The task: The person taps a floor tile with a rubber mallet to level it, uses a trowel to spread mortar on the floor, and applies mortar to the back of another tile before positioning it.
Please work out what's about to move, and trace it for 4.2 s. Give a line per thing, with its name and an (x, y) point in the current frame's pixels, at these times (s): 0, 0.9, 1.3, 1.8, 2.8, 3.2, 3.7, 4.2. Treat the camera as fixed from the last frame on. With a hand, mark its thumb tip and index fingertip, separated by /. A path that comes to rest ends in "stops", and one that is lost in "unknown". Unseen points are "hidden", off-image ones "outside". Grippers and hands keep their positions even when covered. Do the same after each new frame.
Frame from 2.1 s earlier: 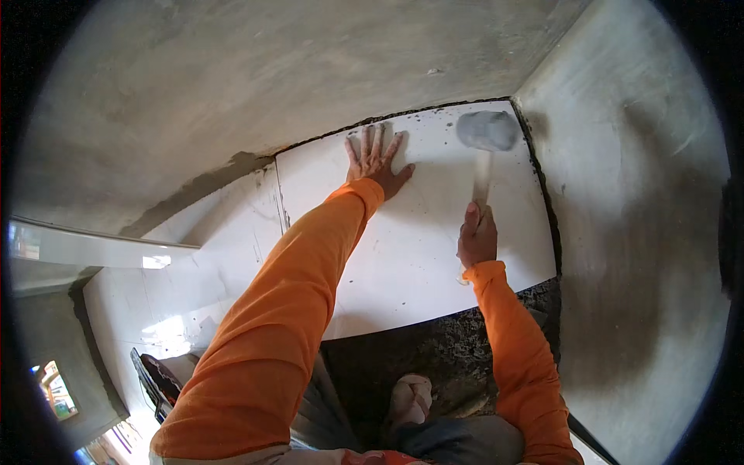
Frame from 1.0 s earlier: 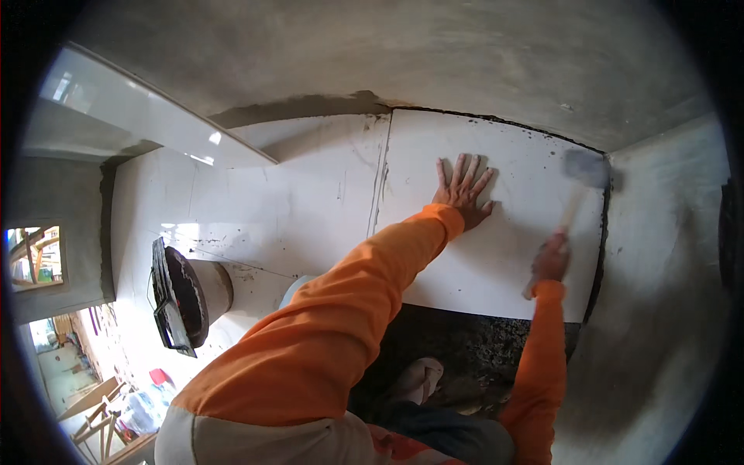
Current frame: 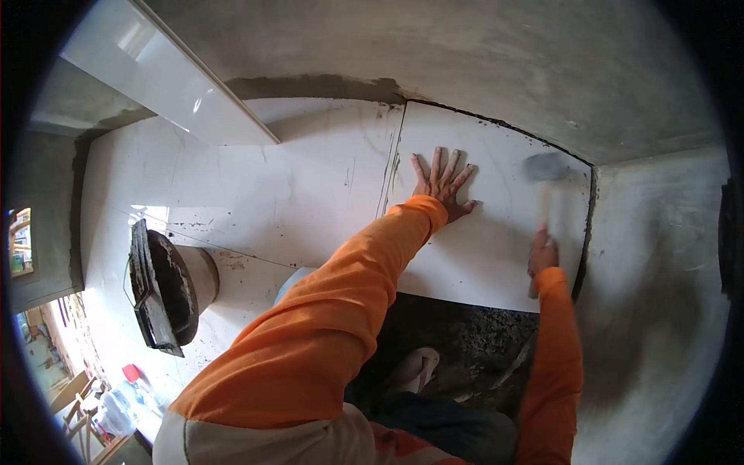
rubber mallet with gray head and wooden handle: (546, 176) (629, 174) (567, 169) (562, 171) (540, 162) (598, 98) (540, 162) (520, 195)
right hand: (545, 231)/(546, 232) (556, 224)/(559, 233) (573, 220)/(564, 233) (568, 220)/(565, 230) (561, 208)/(569, 212) (538, 188)/(537, 200) (525, 221)/(537, 231) (516, 237)/(529, 243)

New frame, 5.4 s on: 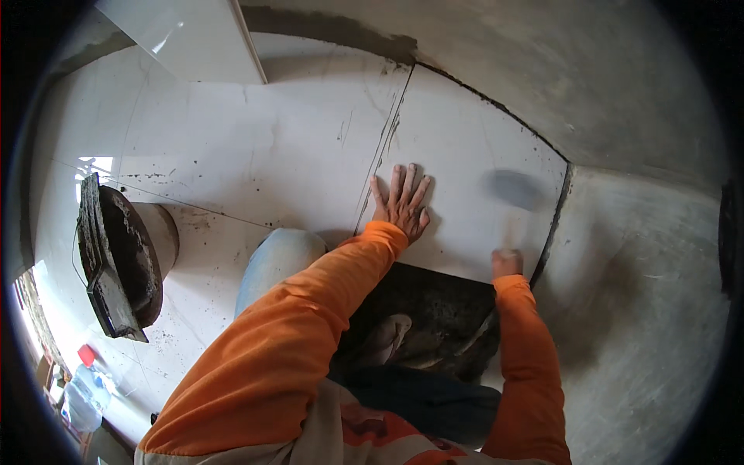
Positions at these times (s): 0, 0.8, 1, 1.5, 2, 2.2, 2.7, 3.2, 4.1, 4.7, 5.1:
rubber mallet with gray head and wooden handle: (514, 199) (489, 194) (487, 188) (499, 191) (476, 196) (468, 191) (507, 184) (533, 164) (541, 136) (520, 141) (493, 173)
left hand: (419, 211)/(421, 177) (416, 213)/(418, 179) (420, 215)/(423, 181) (419, 221)/(424, 185) (418, 231)/(421, 195) (411, 234)/(421, 200) (406, 225)/(418, 192) unknown
right hand: (500, 240)/(500, 245) (491, 230)/(495, 240) (496, 233)/(499, 242) (505, 234)/(508, 242) (481, 239)/(485, 250) (479, 230)/(484, 237) (477, 229)/(482, 233) (479, 210)/(481, 216) (480, 200)/(479, 204) (476, 194)/(476, 199) (472, 227)/(472, 236)

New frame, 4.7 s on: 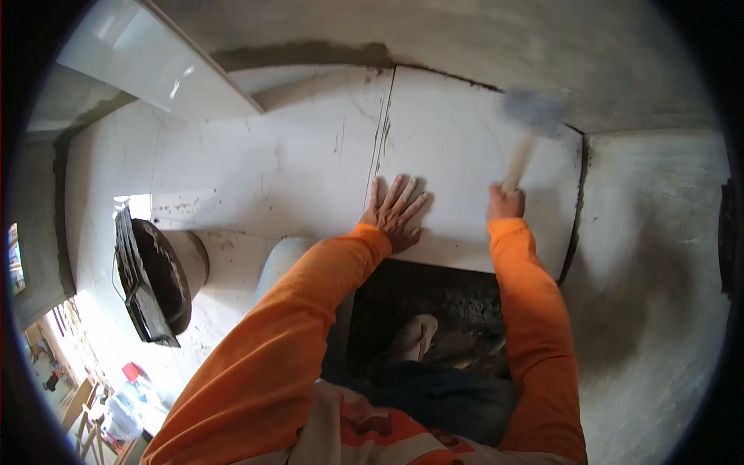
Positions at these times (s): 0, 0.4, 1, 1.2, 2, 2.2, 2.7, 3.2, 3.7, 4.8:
rubber mallet with gray head and wooden handle: (532, 122) (515, 162) (510, 156) (520, 158) (513, 124) (511, 156) (582, 165) (555, 125) (509, 151) (503, 170)
left hand: (420, 230)/(427, 192) (408, 116)/(412, 83) (393, 325)/(367, 291) (345, 384)/(360, 357) (403, 221)/(410, 187) (425, 188)/(425, 154) (416, 193)/(418, 158) (420, 196)/(422, 160) (424, 198)/(424, 160) (424, 206)/(423, 168)
right hand: (496, 185)/(498, 191) (502, 222)/(504, 232) (498, 212)/(500, 222) (508, 206)/(504, 217) (498, 199)/(486, 213) (504, 218)/(493, 228) (513, 216)/(486, 227) (528, 214)/(506, 233) (513, 218)/(504, 234) (512, 231)/(508, 249)

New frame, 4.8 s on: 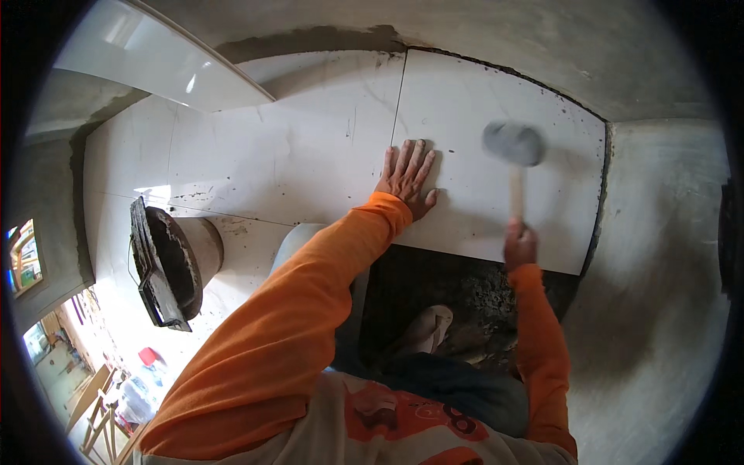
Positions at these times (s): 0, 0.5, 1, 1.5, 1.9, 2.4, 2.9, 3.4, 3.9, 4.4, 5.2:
rubber mallet with gray head and wooden handle: (515, 155) (554, 157) (579, 162) (606, 289) (575, 318) (685, 256) (575, 170) (680, 115) (581, 165) (527, 168) (518, 158)
left hand: (435, 192)/(433, 153) (436, 190)/(434, 151) (425, 182)/(422, 140) (549, 161)/(559, 136) (581, 211)/(590, 189) (507, 183)/(519, 154) (509, 172)/(518, 139) (478, 188)/(479, 154) unknown
right hand: (525, 218)/(521, 238) (536, 215)/(521, 230) (548, 229)/(529, 243) (573, 317)/(561, 315) (552, 347)/(537, 352) (635, 249)/(633, 247) (559, 222)/(562, 222) (594, 150)/(593, 160) (556, 217)/(563, 228) (541, 214)/(542, 221) (521, 214)/(522, 221)

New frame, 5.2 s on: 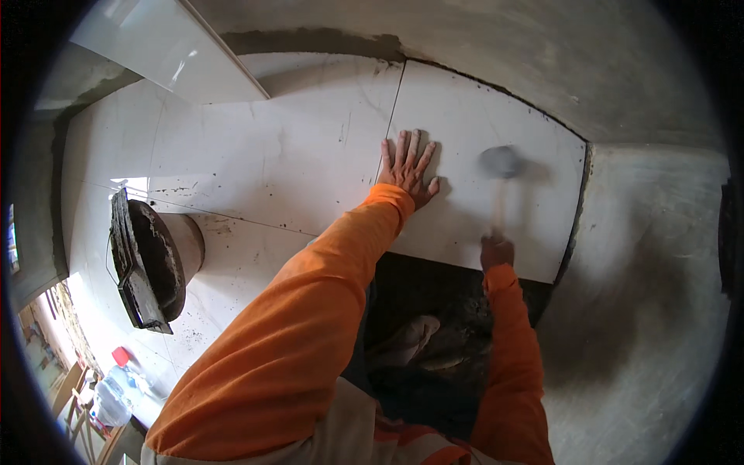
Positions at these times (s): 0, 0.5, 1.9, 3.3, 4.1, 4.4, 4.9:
rubber mallet with gray head and wooden handle: (500, 172) (530, 175) (493, 189) (556, 210) (563, 193) (536, 166) (525, 178)
right hand: (500, 225)/(501, 231) (482, 234)/(485, 245) (484, 239)/(488, 243) (483, 242)/(481, 251) (483, 239)/(482, 246) (488, 228)/(489, 226) (494, 226)/(501, 230)

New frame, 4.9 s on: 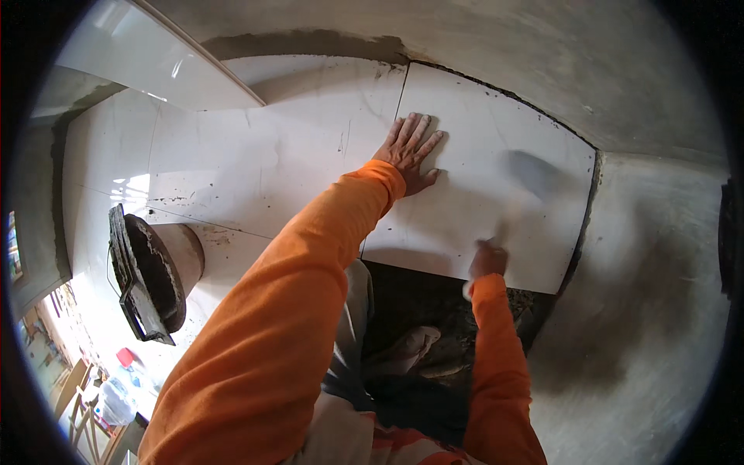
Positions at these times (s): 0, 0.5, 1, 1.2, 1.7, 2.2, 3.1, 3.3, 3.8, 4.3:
rubber mallet with gray head and wooden handle: (528, 184) (505, 173) (559, 174) (539, 173) (548, 190) (493, 162) (557, 168) (550, 171) (535, 201) (598, 207)
right hand: (495, 234)/(502, 237) (485, 223)/(492, 227) (468, 237)/(473, 240) (480, 233)/(477, 240) (472, 233)/(475, 243) (469, 228)/(473, 235) (494, 236)/(489, 250) (495, 237)/(494, 250) (524, 261)/(523, 278) (560, 238)/(551, 245)

